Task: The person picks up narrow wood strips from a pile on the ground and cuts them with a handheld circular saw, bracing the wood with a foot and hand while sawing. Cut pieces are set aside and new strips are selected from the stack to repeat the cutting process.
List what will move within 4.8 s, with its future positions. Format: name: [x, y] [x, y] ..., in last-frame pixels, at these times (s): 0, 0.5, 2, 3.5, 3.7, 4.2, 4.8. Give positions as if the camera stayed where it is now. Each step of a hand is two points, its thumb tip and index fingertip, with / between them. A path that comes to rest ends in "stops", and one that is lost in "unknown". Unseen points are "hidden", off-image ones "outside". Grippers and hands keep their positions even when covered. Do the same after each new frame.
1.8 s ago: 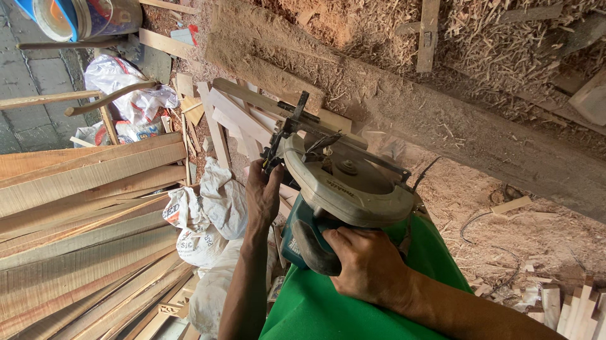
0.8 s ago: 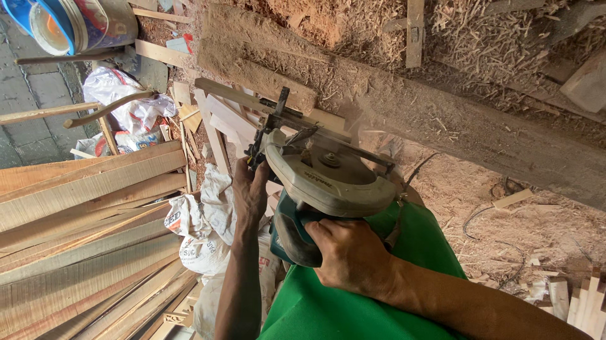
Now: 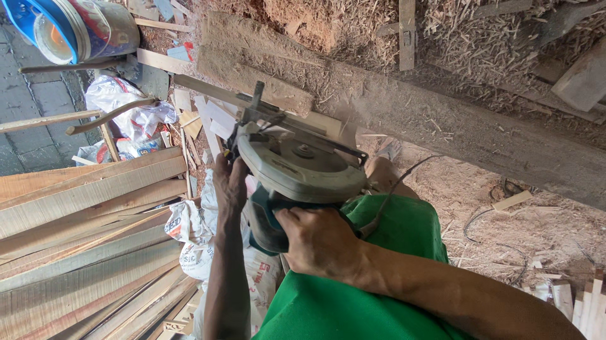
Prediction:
teal and silver circular saw: [294, 176] [218, 175] [484, 225] [489, 226] [489, 227] [469, 218] [375, 203]
wooden board with slotted end: [323, 126] [323, 126] [339, 140] [336, 193] [348, 187] [349, 181] [360, 142]
left hand: [240, 157]/[239, 156] [159, 171]/[156, 166] [319, 106]/[317, 105] [343, 164]/[348, 156] [343, 157]/[348, 147] [320, 144]/[326, 130] [302, 167]/[299, 157]
right hand: [291, 246]/[283, 221] [232, 251]/[224, 219] [460, 262]/[474, 249] [468, 260]/[481, 248] [466, 260]/[479, 250] [448, 265]/[456, 241] [373, 269]/[370, 235]

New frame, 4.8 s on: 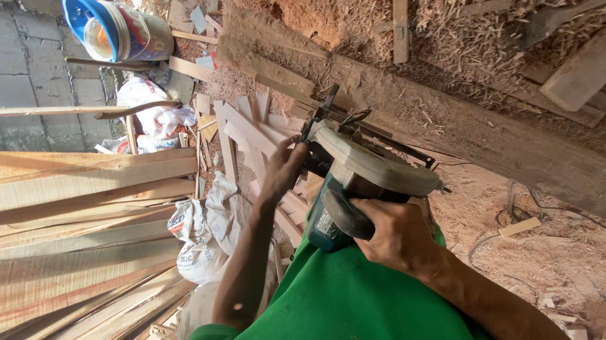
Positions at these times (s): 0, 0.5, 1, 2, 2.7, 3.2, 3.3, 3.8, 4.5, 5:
teal and silver circular saw: [365, 181] [359, 176] [344, 181] [324, 187] [317, 184] [312, 181] [311, 181] [306, 178] [300, 177] [295, 176]
left hand: [300, 147]/[299, 141] [303, 150]/[303, 151] [288, 155]/[290, 156] [274, 157]/[273, 164] [268, 155]/[268, 160] [264, 154]/[264, 159] [263, 153]/[263, 159] [258, 152]/[260, 154] [253, 149]/[255, 148] [249, 150]/[251, 148]
right hand: [354, 237]/[353, 200] [346, 235]/[347, 205] [337, 243]/[331, 213] [319, 242]/[312, 219] [310, 236]/[304, 214] [305, 235]/[298, 213] [303, 235]/[298, 214] [295, 234]/[291, 209] [289, 230]/[286, 209] [284, 229]/[281, 206]

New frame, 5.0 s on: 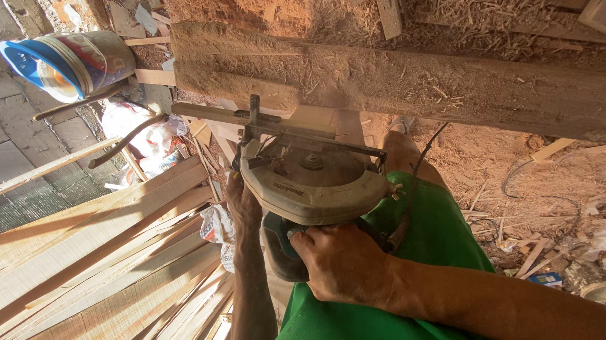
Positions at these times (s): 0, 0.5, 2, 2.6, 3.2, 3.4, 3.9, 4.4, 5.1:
teal and silver circular saw: [309, 194] [298, 190] [532, 151] [532, 134] [533, 142] [531, 147] [543, 156] [541, 156] [400, 175]
wooden board with slotted end: [312, 118] [312, 118] [308, 112] [248, 190] [178, 267] [212, 211] [318, 143] [308, 123] [326, 108]
left hand: [251, 173]/[252, 167] [245, 173]/[246, 166] [284, 96]/[325, 85] [284, 178]/[254, 159] [175, 251]/[152, 212] [271, 183]/[222, 168] [338, 134]/[302, 124] [335, 112]/[294, 107] [297, 149]/[317, 143]
right hand: [315, 269]/[304, 246] [300, 263]/[295, 246] [512, 192]/[528, 170] [515, 169]/[530, 155] [505, 181]/[524, 159] [500, 186]/[519, 163] [492, 201]/[509, 178] [491, 201]/[507, 182] [415, 256]/[409, 221]

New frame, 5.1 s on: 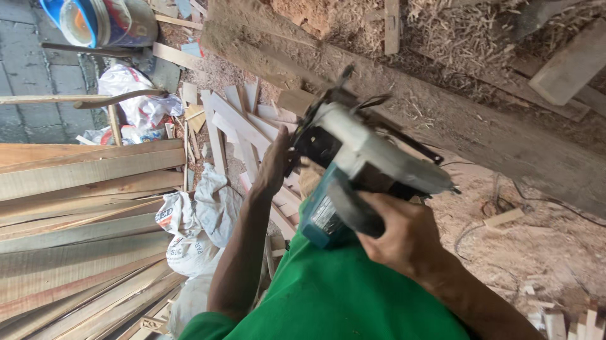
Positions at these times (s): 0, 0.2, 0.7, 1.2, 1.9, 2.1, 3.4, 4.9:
teal and silver circular saw: [365, 168] [349, 167] [344, 168] [338, 167] [325, 171] [322, 169] [310, 167] [299, 163]
left hand: [286, 130]/[303, 135] [298, 140]/[294, 148] [291, 142]/[292, 145] [282, 142]/[283, 147] [271, 145]/[273, 147] [268, 144]/[270, 147] [258, 141]/[261, 148] [249, 137]/[250, 147]
right hand: [360, 226]/[362, 194] [343, 229]/[338, 190] [337, 230]/[337, 199] [329, 233]/[329, 197] [317, 238]/[313, 203] [313, 235]/[309, 200] [300, 229]/[293, 197] [283, 222]/[279, 191]

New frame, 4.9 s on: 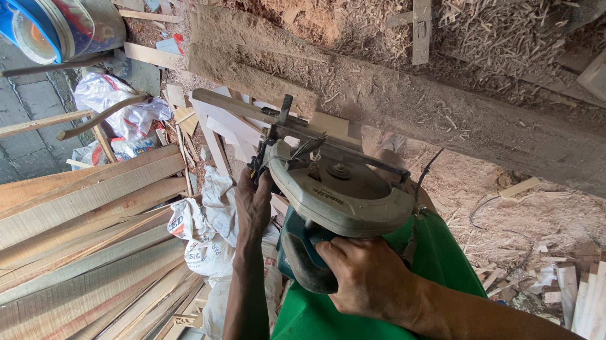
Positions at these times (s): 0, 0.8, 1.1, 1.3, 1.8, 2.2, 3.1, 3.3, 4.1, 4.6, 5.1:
teal and silver circular saw: [329, 200] [306, 191] [255, 169] [222, 188] [326, 219] [391, 191] [361, 205] [347, 206] [321, 203] [306, 197] [268, 176]
left hand: [267, 170]/[268, 177] [245, 165]/[251, 169] [201, 149]/[206, 146] [159, 186]/[166, 186] [258, 198]/[259, 196] [326, 159]/[321, 156] [293, 176]/[296, 176] [283, 180]/[287, 181] [260, 175]/[263, 171] [247, 171]/[249, 166] [216, 159]/[219, 151]
right hand: [329, 281]/[319, 247] [306, 269]/[297, 243] [250, 247]/[246, 227] [254, 275]/[235, 245] [349, 316]/[336, 282] [398, 267]/[396, 239] [367, 285]/[361, 261] [357, 282]/[351, 264] [324, 274]/[319, 254] [308, 267]/[302, 250] [261, 246]/[262, 232]

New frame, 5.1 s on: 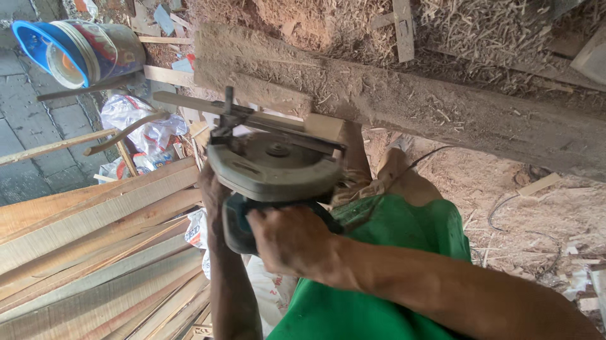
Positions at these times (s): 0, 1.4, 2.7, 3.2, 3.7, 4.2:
teal and silver circular saw: [271, 176] [559, 90] [511, 79] [509, 69] [507, 58] [547, 107]
left hand: [223, 164]/[226, 157] outside unknown
right hand: [262, 239]/[263, 226] [516, 131]/[537, 113] [433, 117]/[443, 106] unknown

